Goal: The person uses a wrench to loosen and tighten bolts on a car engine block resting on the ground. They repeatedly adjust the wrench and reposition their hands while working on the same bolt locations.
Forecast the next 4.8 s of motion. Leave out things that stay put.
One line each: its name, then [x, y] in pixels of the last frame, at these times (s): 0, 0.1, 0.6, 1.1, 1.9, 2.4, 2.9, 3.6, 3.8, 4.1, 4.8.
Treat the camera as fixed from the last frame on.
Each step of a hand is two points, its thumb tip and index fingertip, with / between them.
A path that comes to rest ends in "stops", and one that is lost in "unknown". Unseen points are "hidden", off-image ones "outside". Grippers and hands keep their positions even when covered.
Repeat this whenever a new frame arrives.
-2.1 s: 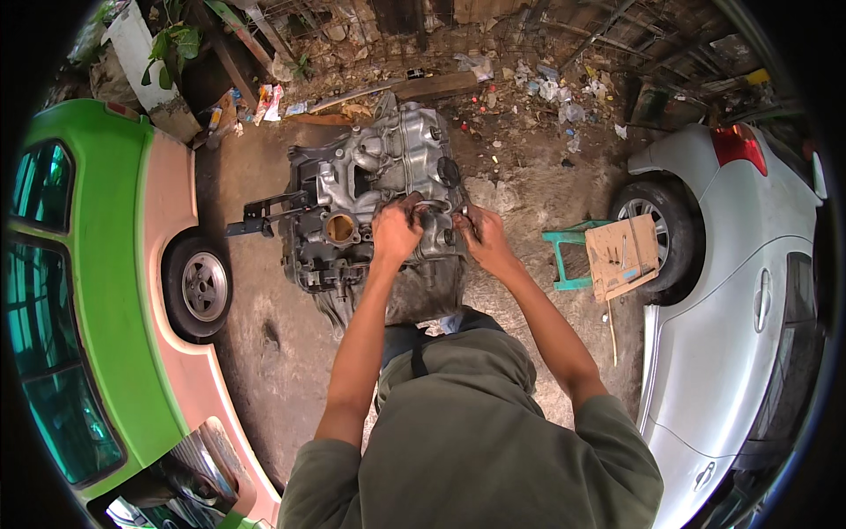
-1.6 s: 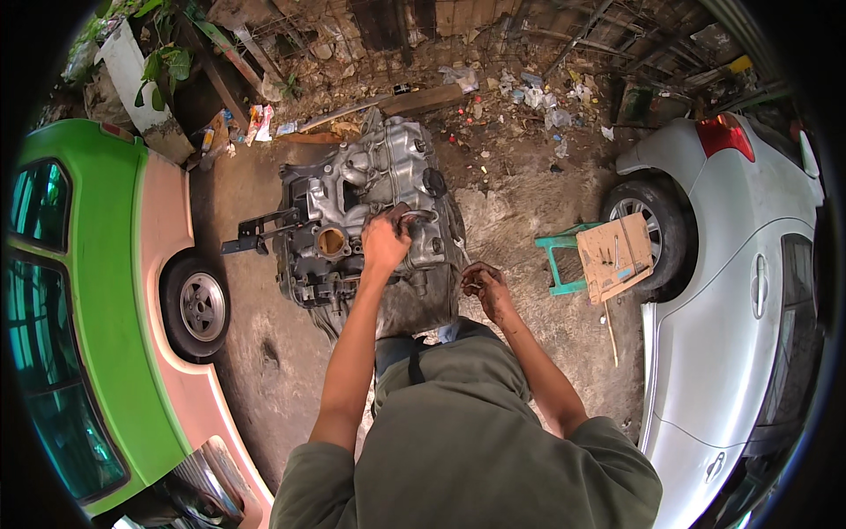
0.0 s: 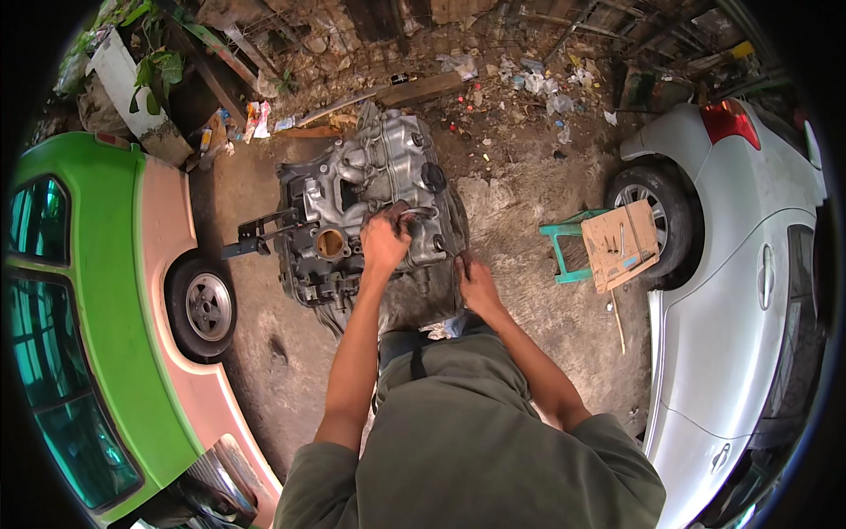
small metal wrench: [457, 259] [454, 256] [447, 259] [460, 261] [454, 260] [461, 187] [471, 160] [424, 140] [418, 139] stops
left hand: [402, 220]/[405, 213] [402, 215]/[405, 208] [405, 219]/[407, 209] [413, 212]/[409, 211] [424, 212]/[416, 208] [409, 213]/[405, 215] [434, 204]/[410, 203] [445, 186]/[409, 173] [449, 192]/[405, 180] [454, 198]/[406, 200] [447, 204]/[407, 204]
right hand: [457, 259]/[460, 260] [455, 264]/[459, 269] [447, 276]/[447, 280] [461, 271]/[457, 282] [456, 272]/[452, 276] [468, 193]/[460, 199] [472, 160]/[466, 167] [423, 141]/[421, 146] [420, 141]/[417, 145] [426, 132]/[419, 132] [420, 126]/[413, 127]

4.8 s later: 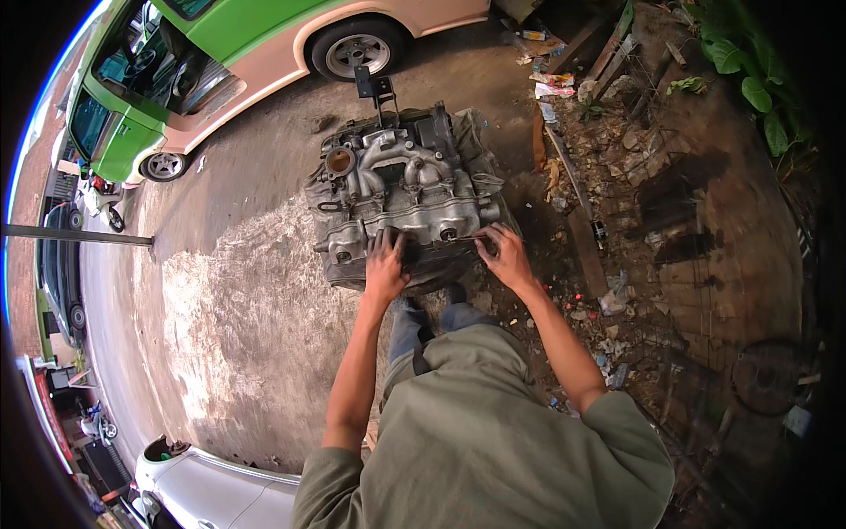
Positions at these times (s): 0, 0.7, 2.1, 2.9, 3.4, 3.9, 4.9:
small metal wrench: [471, 237] [465, 232] [477, 241] [465, 230] [462, 230] [452, 226] [448, 224]
right hand: [479, 243]/[479, 235] [476, 243]/[467, 226] [484, 247]/[491, 237] [477, 232]/[469, 212] [475, 235]/[463, 215] [462, 224]/[452, 220] [455, 214]/[449, 212]

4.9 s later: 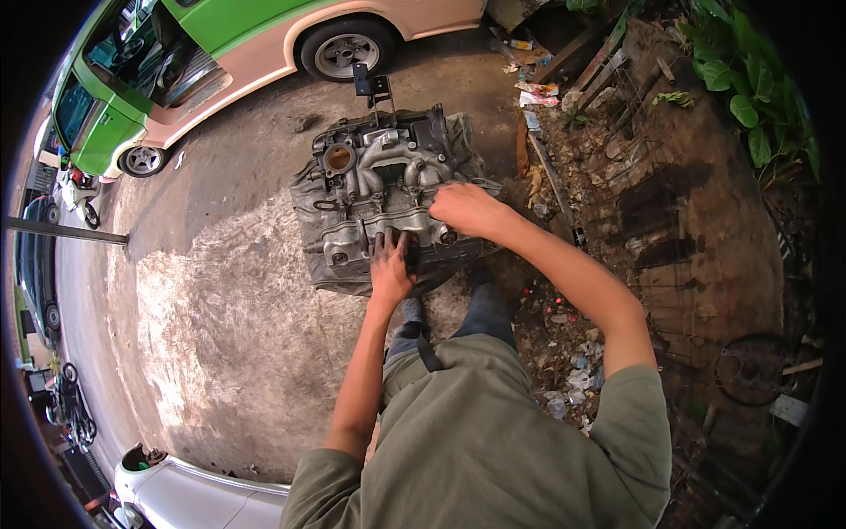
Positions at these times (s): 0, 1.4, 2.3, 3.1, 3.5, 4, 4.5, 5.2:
small metal wrench: [446, 226] [465, 231] [449, 230] [459, 256] [473, 246] [466, 232] [458, 232] [455, 253]
right hand: [453, 216]/[447, 214] [477, 234]/[475, 216] [459, 224]/[455, 220] [459, 260]/[457, 264] [471, 249]/[479, 250] [467, 236]/[471, 219] [464, 237]/[462, 220] [455, 253]/[453, 263]

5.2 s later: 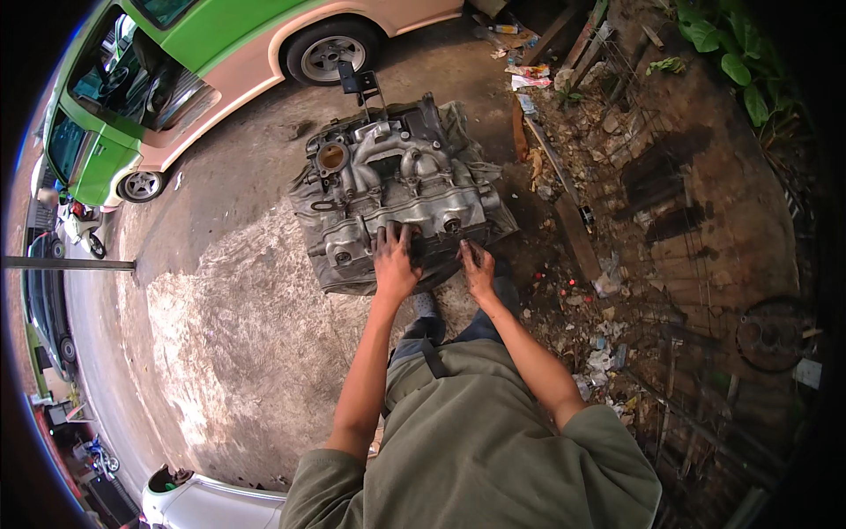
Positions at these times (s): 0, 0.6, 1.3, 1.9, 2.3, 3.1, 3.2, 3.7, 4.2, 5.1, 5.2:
small metal wrench: [461, 242] [473, 227] [468, 219] [462, 218] [455, 218] [466, 224] [468, 225] [474, 229] [480, 225] [457, 218] [454, 220]
right hand: [461, 241]/[460, 252] [473, 232]/[482, 220] [473, 223]/[485, 217] [470, 221]/[480, 216] [462, 215]/[467, 213] [448, 215]/[453, 215] [454, 213]/[455, 213] [472, 235]/[479, 229] [484, 233]/[489, 217] [464, 214]/[453, 204] [461, 213]/[450, 206]

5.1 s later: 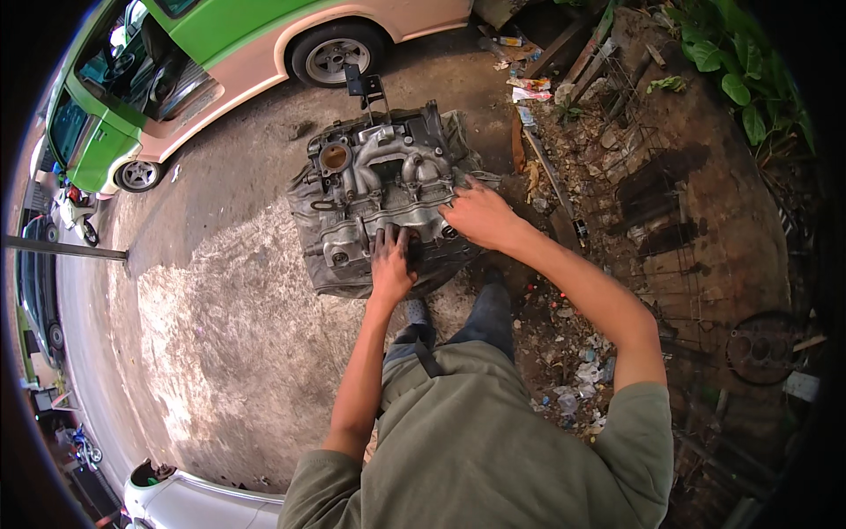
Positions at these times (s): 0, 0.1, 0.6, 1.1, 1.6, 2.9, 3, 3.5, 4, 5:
small metal wrench: [455, 225] [452, 226] [461, 225] [460, 247] [477, 237] [460, 228] [457, 225] [449, 226] hidden hidden
right hand: [462, 221]/[452, 211] [459, 220]/[449, 213] [468, 228]/[460, 210] [459, 248]/[458, 261] [483, 243]/[492, 244] [465, 229]/[467, 217] [463, 224]/[463, 215] [458, 221]/[459, 221] [451, 215]/[454, 217] [432, 228]/[434, 227]

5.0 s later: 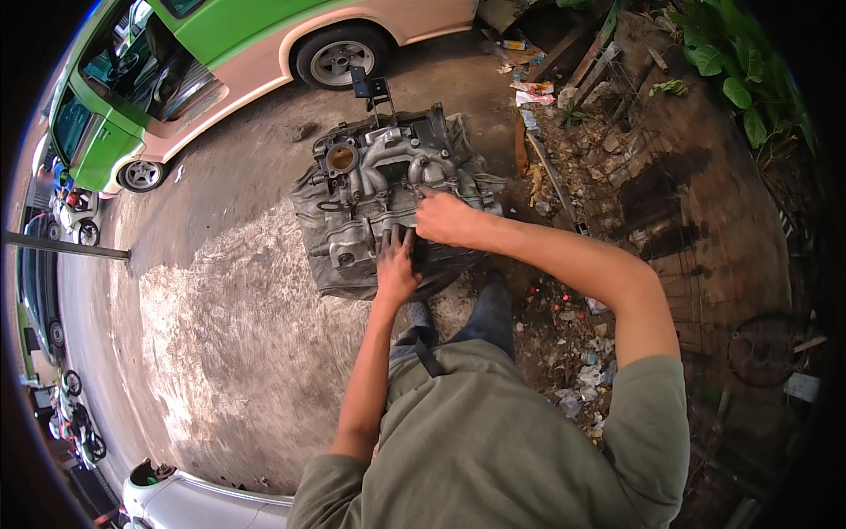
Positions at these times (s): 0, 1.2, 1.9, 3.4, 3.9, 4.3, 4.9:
small metal wrench: hidden [472, 256] [476, 230] hidden hidden hidden [470, 225]
right hand: [438, 230]/[439, 229] [470, 256]/[469, 267] [479, 236]/[484, 222] [448, 222]/[452, 223] [440, 228]/[443, 226] [441, 226]/[442, 224] [470, 227]/[475, 215]

